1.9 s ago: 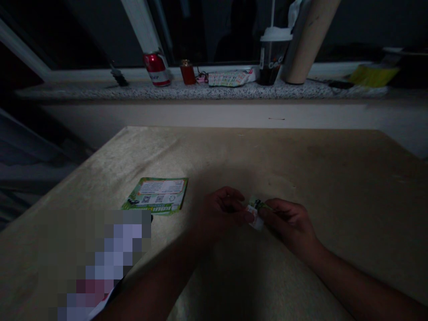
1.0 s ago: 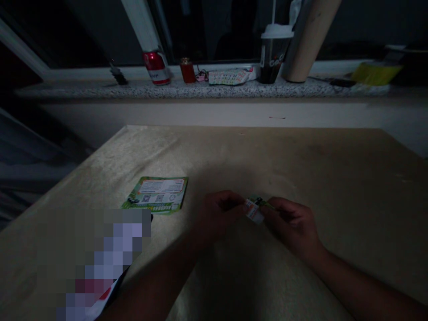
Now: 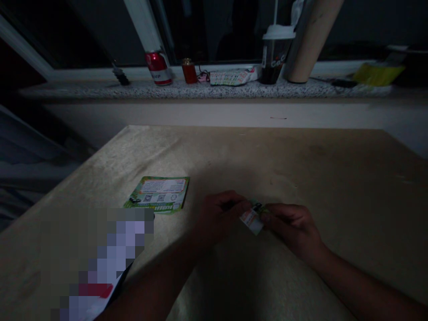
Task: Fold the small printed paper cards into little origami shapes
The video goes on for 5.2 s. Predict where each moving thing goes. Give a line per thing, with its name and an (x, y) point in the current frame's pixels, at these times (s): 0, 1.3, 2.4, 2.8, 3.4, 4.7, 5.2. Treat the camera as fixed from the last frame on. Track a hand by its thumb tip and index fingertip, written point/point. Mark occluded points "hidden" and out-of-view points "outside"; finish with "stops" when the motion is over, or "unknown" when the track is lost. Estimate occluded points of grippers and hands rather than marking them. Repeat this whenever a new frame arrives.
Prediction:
left hand: (250, 204)/(249, 212) (250, 210)/(248, 212) (254, 213)/(249, 210) (253, 212)/(256, 206) (252, 213)/(248, 212) (251, 208)/(236, 206) (246, 220)/(261, 218)
right hand: (261, 216)/(264, 231) (257, 224)/(254, 232) (260, 223)/(260, 233) (261, 216)/(266, 230) (260, 218)/(263, 232) (265, 212)/(265, 226) (264, 215)/(272, 230)

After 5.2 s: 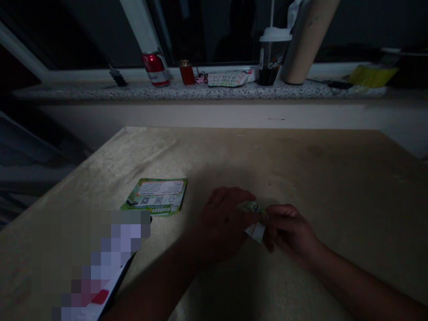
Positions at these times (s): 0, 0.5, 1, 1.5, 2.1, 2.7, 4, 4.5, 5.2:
small folded green and white printed paper: (255, 221) (243, 205) (250, 217) (248, 219) (246, 223) (245, 226) (245, 229) (245, 226) (247, 223)
left hand: (244, 221)/(260, 219) (250, 211)/(247, 211) (250, 217)/(247, 221) (250, 222)/(246, 219) (251, 226)/(248, 227) (235, 222)/(237, 226) (236, 220)/(239, 222) (233, 217)/(239, 219) (235, 215)/(238, 216)
right hand: (262, 217)/(271, 232) (259, 216)/(258, 207) (257, 220)/(257, 227) (258, 224)/(253, 230) (256, 229)/(253, 234) (256, 234)/(250, 233) (253, 229)/(258, 241) (254, 227)/(255, 236) (257, 226)/(254, 231)

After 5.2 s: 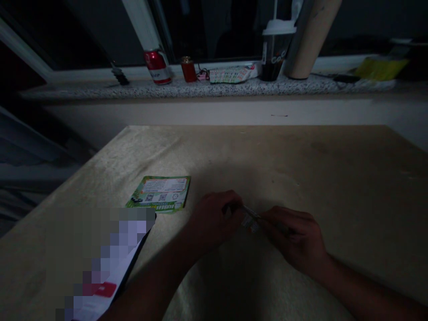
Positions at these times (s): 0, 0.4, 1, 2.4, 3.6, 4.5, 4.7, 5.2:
left hand: (239, 212)/(242, 213) (240, 211)/(243, 214) (239, 214)/(239, 216) (238, 202)/(242, 204) (245, 234)/(243, 233) (240, 221)/(242, 223) (240, 219)/(242, 221) (243, 215)/(239, 219)
right hand: (261, 222)/(257, 227) (262, 223)/(256, 226) (260, 224)/(255, 227) (256, 222)/(256, 204) (265, 233)/(259, 233) (268, 224)/(264, 222) (269, 221)/(267, 224) (265, 216)/(261, 218)

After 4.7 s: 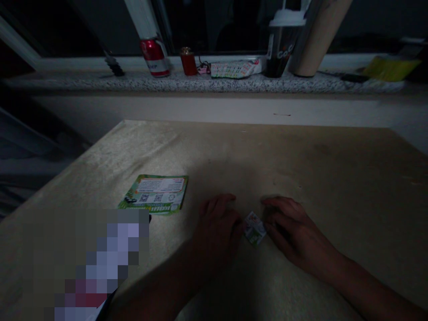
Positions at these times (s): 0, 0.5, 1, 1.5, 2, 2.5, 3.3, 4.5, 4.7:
left hand: (240, 222)/(241, 225) (243, 218)/(238, 222) (244, 218)/(238, 222) (243, 223)/(252, 214) (243, 225)/(252, 215) (243, 225)/(251, 214) (242, 223)/(252, 214) (257, 225)/(256, 221) (260, 230)/(256, 226)
right hand: (269, 226)/(268, 228) (265, 220)/(261, 221) (264, 219)/(267, 228) (264, 219)/(266, 227) (260, 221)/(266, 228) (263, 221)/(267, 228) (265, 224)/(262, 214) (265, 229)/(264, 239) (267, 229)/(267, 238)

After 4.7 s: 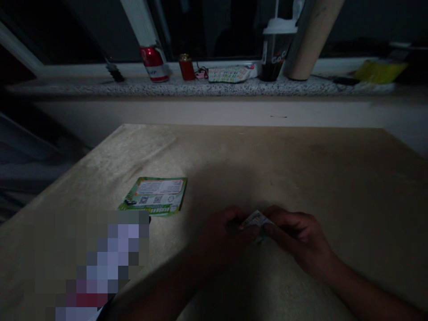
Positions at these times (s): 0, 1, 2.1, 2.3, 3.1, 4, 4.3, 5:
small folded green and white printed paper: (257, 225) (263, 230) stops
left hand: (258, 229)/(254, 226) (259, 234)/(254, 237) (257, 234)/(255, 236) (259, 236)/(258, 238) (261, 234)/(263, 233) (260, 233)/(262, 234) (259, 231)/(257, 233) (254, 234)/(249, 236)

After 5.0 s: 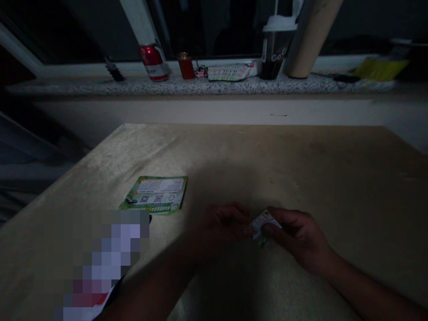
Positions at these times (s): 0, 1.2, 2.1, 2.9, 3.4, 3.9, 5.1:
small folded green and white printed paper: (265, 226) (255, 215) (254, 222) (263, 226) (269, 235) (268, 234) (260, 221)
left hand: (254, 232)/(250, 233) (244, 212)/(239, 205) (251, 218)/(252, 225) (254, 225)/(257, 228) (254, 227)/(261, 229) (256, 228)/(259, 230) (248, 232)/(255, 224)
right hand: (261, 228)/(259, 233) (272, 219)/(268, 228) (267, 226)/(264, 231) (263, 230)/(262, 238) (262, 234)/(265, 242) (260, 232)/(264, 238) (273, 224)/(266, 220)

